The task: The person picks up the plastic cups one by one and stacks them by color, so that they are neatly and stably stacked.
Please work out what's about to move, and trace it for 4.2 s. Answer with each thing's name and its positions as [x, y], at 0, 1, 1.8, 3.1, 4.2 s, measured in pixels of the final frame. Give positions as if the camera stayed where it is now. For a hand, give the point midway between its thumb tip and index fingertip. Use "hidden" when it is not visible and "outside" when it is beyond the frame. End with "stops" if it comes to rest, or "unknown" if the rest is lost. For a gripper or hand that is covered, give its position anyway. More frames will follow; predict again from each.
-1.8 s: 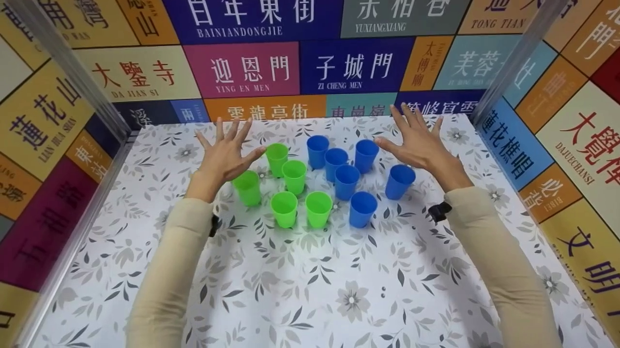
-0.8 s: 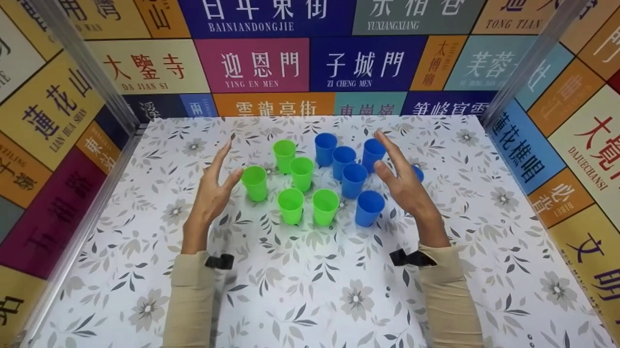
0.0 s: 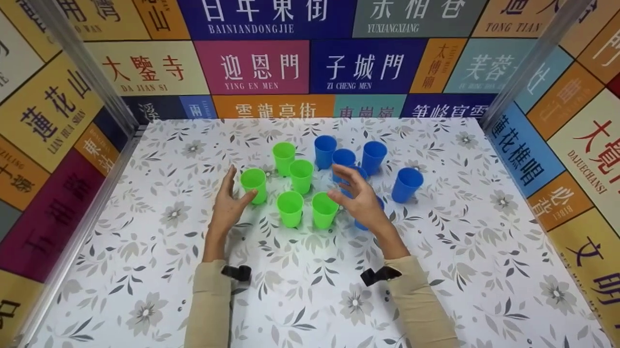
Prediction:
green plastic cup: [325, 210] [324, 210] [324, 200] [273, 156] [253, 173]
right hand: [339, 175] [327, 200] [327, 189] [271, 145] [253, 162]

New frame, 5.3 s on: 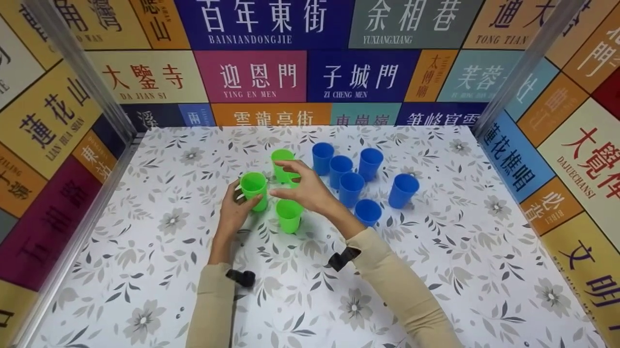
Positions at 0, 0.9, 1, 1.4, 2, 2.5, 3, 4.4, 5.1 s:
green plastic cup: [289, 216] [289, 216] [289, 216] [289, 214] [288, 208] [278, 181] [262, 169] [252, 181] [252, 181]
right hand: [278, 172] [296, 195] [296, 197] [294, 204] [291, 196] [282, 171] [265, 158] [290, 154] [301, 165]

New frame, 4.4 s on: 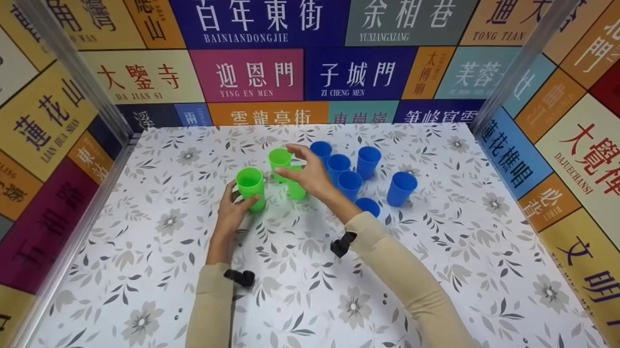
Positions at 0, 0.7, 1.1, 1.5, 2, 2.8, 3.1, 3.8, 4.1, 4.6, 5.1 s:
green plastic cup: [296, 189] [296, 189] [296, 189] [297, 182] [300, 176] [295, 153] [286, 147] [254, 152] [247, 156] [248, 174] [249, 177]
right hand: [287, 153] [299, 164] [301, 168] [303, 170] [305, 164] [299, 144] [289, 138] [259, 139] [252, 145] [254, 153] [265, 141]

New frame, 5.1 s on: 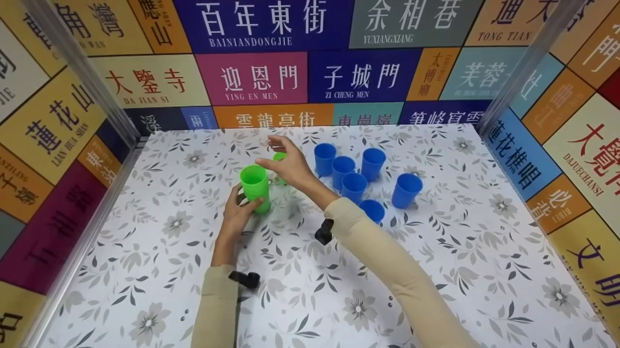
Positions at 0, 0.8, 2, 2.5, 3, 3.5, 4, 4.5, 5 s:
green plastic cup: [280, 159] [280, 159] [287, 164] [281, 147] [268, 139] [251, 150] [252, 163] [252, 175] [252, 175]
right hand: [269, 143] [286, 146] [290, 152] [284, 135] [270, 127] [255, 139] [256, 151] [274, 149] [307, 145]

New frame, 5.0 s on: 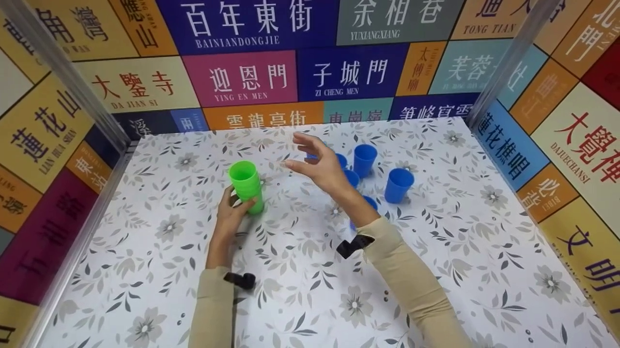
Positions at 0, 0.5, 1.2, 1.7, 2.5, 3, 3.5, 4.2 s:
left hand: [255, 185] [255, 185] [254, 185] [255, 185] [255, 186] [236, 178] [225, 166] [293, 174]
right hand: [297, 143] [349, 141] [406, 149] [417, 157] [408, 171] stops

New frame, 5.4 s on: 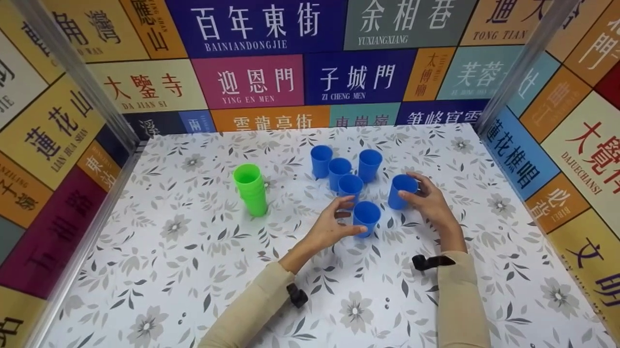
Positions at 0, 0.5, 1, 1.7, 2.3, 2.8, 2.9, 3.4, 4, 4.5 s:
blue plastic cup: [365, 218] [366, 217] [367, 214] [391, 195] [403, 169] [409, 171] [409, 173] [404, 185] stops
left hand: [366, 207] [372, 209] [376, 203] [399, 182] [412, 156] [418, 160] [418, 161] [411, 162] [381, 167] [357, 172]

